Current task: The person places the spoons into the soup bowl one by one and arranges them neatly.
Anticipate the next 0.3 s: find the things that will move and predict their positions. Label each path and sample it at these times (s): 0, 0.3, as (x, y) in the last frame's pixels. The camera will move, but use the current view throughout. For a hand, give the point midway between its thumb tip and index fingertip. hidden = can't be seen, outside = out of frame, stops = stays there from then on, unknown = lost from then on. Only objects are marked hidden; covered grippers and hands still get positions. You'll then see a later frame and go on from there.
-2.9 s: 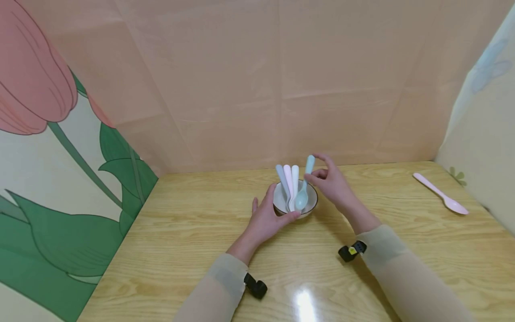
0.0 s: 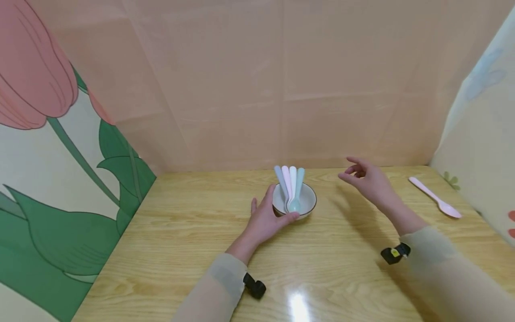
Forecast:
right hand: (352, 165) (367, 165)

